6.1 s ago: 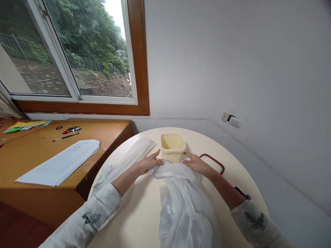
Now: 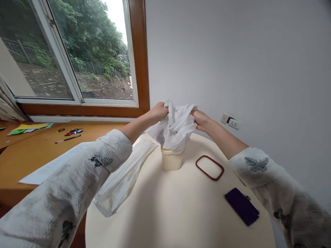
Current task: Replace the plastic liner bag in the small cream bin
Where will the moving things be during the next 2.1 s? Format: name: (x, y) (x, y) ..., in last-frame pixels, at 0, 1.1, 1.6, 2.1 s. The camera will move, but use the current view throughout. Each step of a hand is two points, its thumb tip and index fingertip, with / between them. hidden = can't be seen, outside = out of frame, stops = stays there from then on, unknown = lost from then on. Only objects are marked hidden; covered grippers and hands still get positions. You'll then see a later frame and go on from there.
white plastic liner bag: (176, 126) (175, 141) (175, 139) (178, 137)
left hand: (171, 112)/(174, 111) (161, 134)/(159, 134) (160, 130)/(160, 132) (161, 126)/(162, 125)
right hand: (181, 111)/(179, 111) (186, 134)/(184, 135) unknown

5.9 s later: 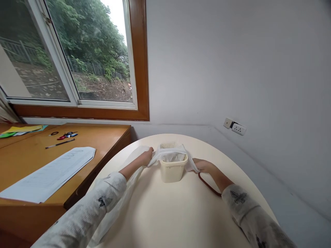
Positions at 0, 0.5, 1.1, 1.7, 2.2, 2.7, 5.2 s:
white plastic liner bag: (173, 154) (172, 155) (172, 160) (174, 160) (178, 174) (176, 174) (177, 184)
small cream bin: (173, 165) (173, 165) (174, 171) (176, 173) (176, 173) (176, 173) (178, 183)
left hand: (156, 157)/(155, 152) (165, 136)/(168, 140) (162, 141)/(168, 149) (163, 166)/(160, 160) (154, 194)/(158, 200) (151, 205)/(159, 197) (162, 176)/(164, 162)
right hand: (190, 166)/(187, 161) (178, 143)/(175, 141) (180, 143)/(176, 147) (187, 156)/(185, 156) (209, 188)/(204, 190) (201, 196)/(192, 191) (199, 170)/(184, 163)

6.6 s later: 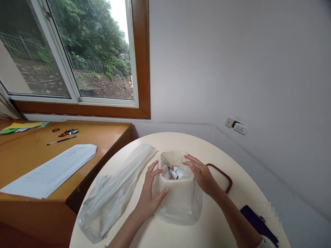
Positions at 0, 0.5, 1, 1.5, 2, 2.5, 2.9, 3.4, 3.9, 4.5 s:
brown bin rim ring: (218, 179) (218, 179) (218, 179) (218, 179) (217, 179) (211, 163) (190, 157) (183, 161) (172, 160) (174, 163)
left hand: (168, 187)/(164, 171) (152, 174)/(151, 172) (156, 178)/(156, 171) (168, 184)/(169, 180) (168, 184)/(172, 182) (164, 184)/(167, 180) (162, 170)/(160, 153) (162, 164)/(155, 147) (155, 156)/(154, 144) (157, 158)/(157, 149)
right hand: (190, 164)/(182, 161) (209, 168)/(205, 169) (205, 170)/(199, 169) (197, 176)/(188, 170) (215, 187)/(214, 185) (217, 173)/(215, 176) (206, 177)/(200, 177) (199, 179)/(192, 179) (191, 176)/(185, 175) (194, 173)/(189, 176)

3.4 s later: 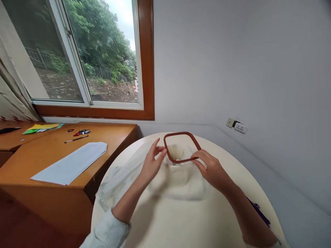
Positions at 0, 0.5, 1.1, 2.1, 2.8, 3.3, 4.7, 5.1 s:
brown bin rim ring: (183, 147) (174, 147) (176, 150) (181, 140) (175, 151) (179, 153) (181, 154) (182, 153)
left hand: (166, 151)/(160, 139) (160, 145)/(160, 137) (162, 147)/(162, 141) (168, 139)/(165, 133) (171, 137)/(172, 138) (174, 146)/(175, 141) (182, 161)/(179, 146) (186, 164)/(184, 147)
right hand: (195, 162)/(190, 162) (189, 160)/(185, 159) (192, 159)/(188, 161) (189, 153)/(187, 155) (183, 163)/(181, 165) (186, 164)/(184, 166) (191, 151)/(187, 142) (192, 151)/(187, 141)

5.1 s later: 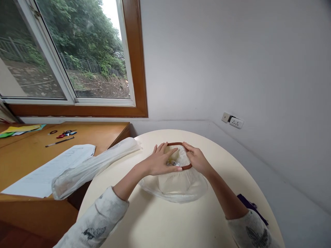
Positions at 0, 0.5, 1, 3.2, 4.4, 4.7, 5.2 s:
white plastic liner bag: (174, 177) (174, 177) (174, 177) (155, 153) (158, 153) stops
small cream bin: (174, 172) (174, 172) (174, 172) (153, 148) stops
brown bin rim ring: (175, 156) (172, 157) (170, 158) (152, 136) stops
long folded white plastic bag: (95, 167) (95, 167) (95, 167) (123, 162) (117, 173) stops
purple cloth: (253, 210) (253, 210) (253, 210) (253, 210) (201, 199) (160, 191) (143, 183)
left hand: (180, 171)/(178, 149) (169, 162)/(168, 146) (159, 160)/(162, 144) (141, 151)/(140, 150) (135, 202)/(138, 201) (132, 202)/(136, 200) (132, 201)/(136, 199)
right hand: (187, 152)/(181, 141) (184, 156)/(178, 144) (181, 158)/(176, 146) (157, 145)/(156, 139) (199, 221)/(194, 201) (157, 215)/(154, 193) (142, 199)/(139, 183)

